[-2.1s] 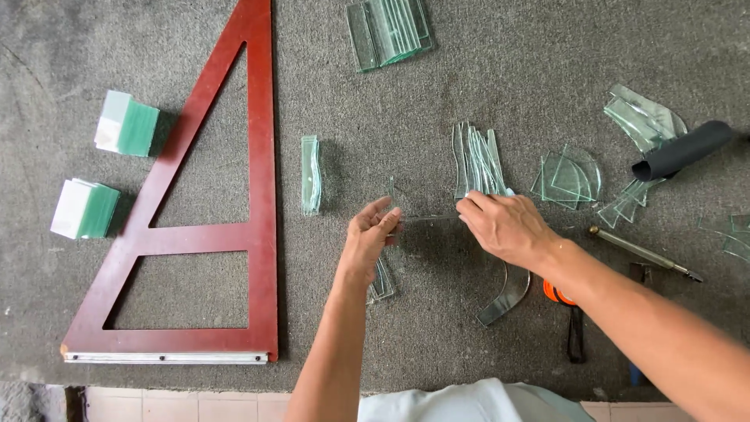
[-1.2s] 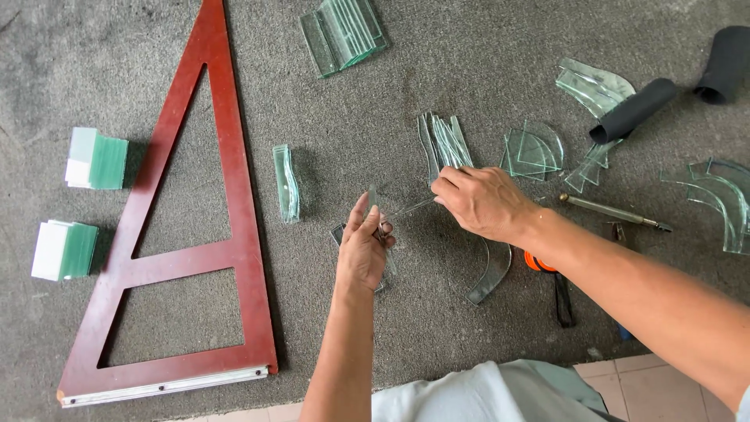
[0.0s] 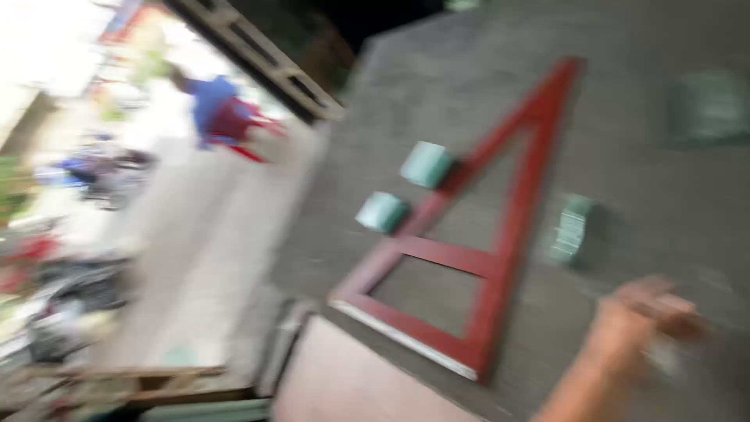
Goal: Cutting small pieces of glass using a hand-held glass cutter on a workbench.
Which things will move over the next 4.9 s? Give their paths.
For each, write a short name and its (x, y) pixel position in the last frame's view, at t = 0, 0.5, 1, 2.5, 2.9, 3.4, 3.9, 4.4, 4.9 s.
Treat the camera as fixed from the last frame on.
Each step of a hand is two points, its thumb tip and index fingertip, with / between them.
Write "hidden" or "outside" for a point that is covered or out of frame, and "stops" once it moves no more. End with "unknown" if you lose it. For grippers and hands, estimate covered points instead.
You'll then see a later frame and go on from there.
curved clear glass piece: (597, 284) (599, 289) (606, 299) (624, 304) (634, 308) (643, 316) (657, 323) (631, 318) (621, 317)
curved clear glass piece: (745, 391) outside (731, 350) outside (740, 360) outside outside outside outside
narrow wavy glass strip: (658, 299) (669, 310) (675, 324) (682, 337) (684, 325) (695, 329) (703, 333) (692, 332) (662, 322)
left hand: (653, 306)/(654, 283) (605, 286)/(599, 265) (613, 300)/(603, 277) (632, 314)/(615, 282) (639, 312)/(626, 293) (661, 355)/(623, 292) (676, 356)/(637, 303) (650, 355)/(619, 302) (632, 349)/(609, 293)
right hand: (687, 319)/(661, 308) (734, 383)/outside (714, 354)/(736, 336) outside/(742, 355) outside/(728, 356) outside/(747, 363) outside (722, 356)/(706, 339) (701, 336)/(706, 333)

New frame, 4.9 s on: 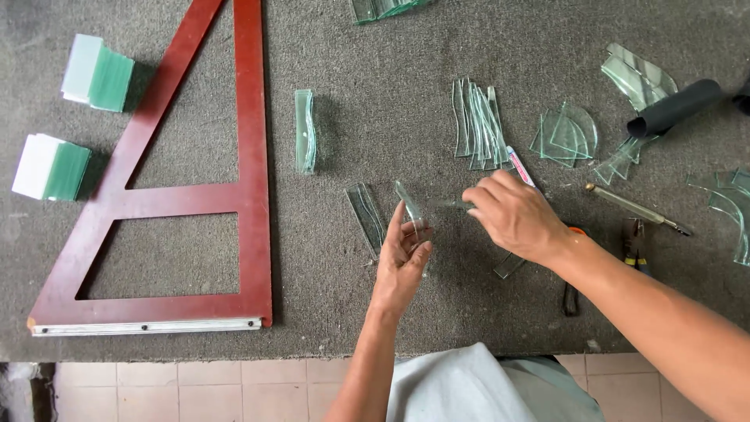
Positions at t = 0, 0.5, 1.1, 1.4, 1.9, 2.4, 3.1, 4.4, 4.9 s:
curved clear glass piece: (414, 218) (425, 213) (425, 221) (421, 219) (420, 213) (429, 210) (537, 206) (543, 243) hidden
curved clear glass piece: (511, 263) (511, 263) (511, 263) (511, 263) (511, 263) (511, 263) (547, 212) (546, 246) hidden
narrow wavy glass strip: (445, 205) (448, 216) (448, 218) (458, 217) (449, 225) (512, 141) hidden hidden hidden
left hand: (428, 244)/(400, 197) (436, 244)/(416, 192) (430, 221)/(429, 201) (424, 218)/(430, 207) (412, 221)/(420, 211) (427, 228)/(410, 203) (552, 238)/(529, 218) (555, 296)/(535, 283) (480, 268)/(464, 259)
right hand: (472, 207)/(474, 202) (476, 214)/(469, 213) (467, 210)/(458, 207) (484, 197)/(475, 184) (470, 239)/(464, 208) (511, 162)/(517, 170) (596, 301)/(593, 293) (570, 266)/(570, 264) unknown

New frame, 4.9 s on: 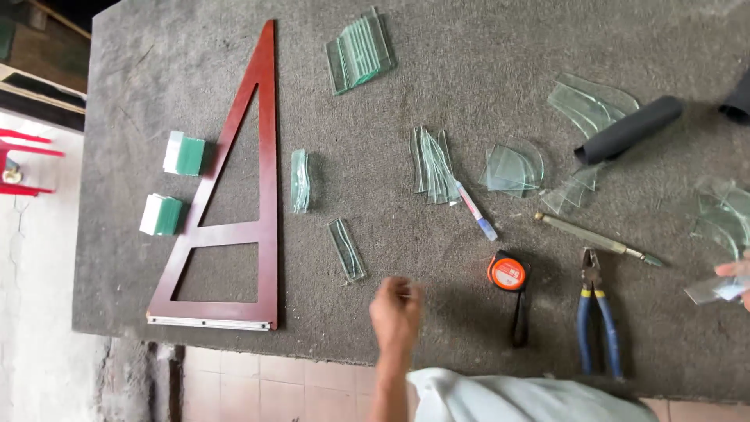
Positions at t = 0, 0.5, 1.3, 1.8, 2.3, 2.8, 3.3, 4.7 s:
rectangular clear glass piece: (347, 250) (358, 257) (358, 253) (359, 259) (365, 261) stops
pen-style glass cutter with brass end: (598, 239) (598, 239) (598, 239) (549, 331) (397, 294) (396, 295) (398, 295) (354, 240)
left hand: (418, 290)/(409, 282) (345, 259)/(342, 263) (341, 260)/(332, 253) (364, 279)/(345, 241) stops

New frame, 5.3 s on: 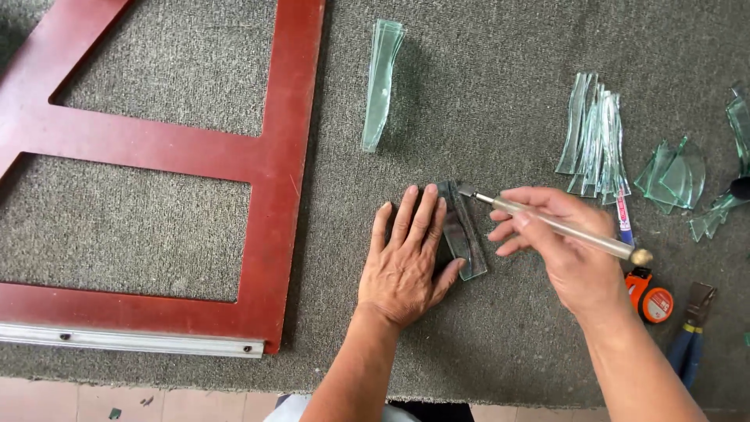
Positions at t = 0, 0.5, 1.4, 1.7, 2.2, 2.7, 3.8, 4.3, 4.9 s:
pen-style glass cutter with brass end: (555, 225) (525, 227) (520, 224) (514, 227) (509, 231) (508, 238) (520, 276) (522, 301) (514, 351)
right hand: (516, 220)/(504, 196) (484, 203)/(487, 202) (482, 197)/(487, 206) (477, 199)/(483, 212) (475, 201)/(483, 218) (474, 214)/(481, 228) (484, 246)/(499, 264) (481, 266)/(501, 285) (487, 320)/(502, 330)

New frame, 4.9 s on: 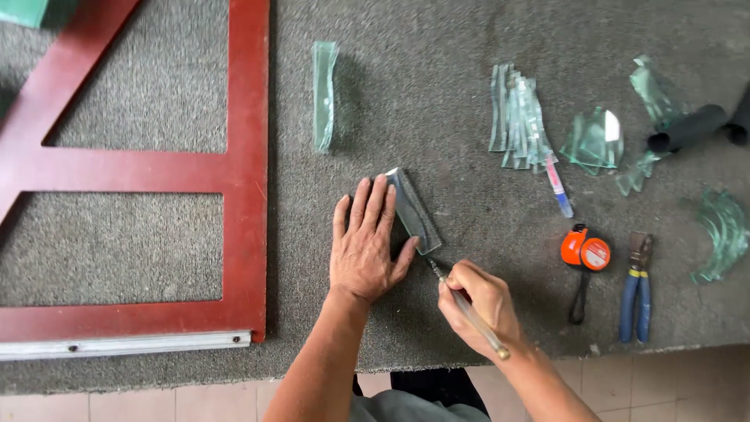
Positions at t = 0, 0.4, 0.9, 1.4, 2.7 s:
rectangular clear glass piece: (412, 212) (408, 209) (395, 244) (530, 280) (538, 293)
pen-style glass cutter with brass end: (469, 309) (542, 313) (611, 337) (578, 292) (557, 282)
left hand: (415, 239)/(386, 187) (416, 217)/(384, 226) (402, 227)/(398, 235) (538, 288)/(523, 293) (546, 299)/(525, 305)
right hand: (446, 288)/(457, 294) (522, 316)/(531, 294) (613, 345)/(571, 317) (592, 278)/(566, 285) (571, 267)/(551, 278)

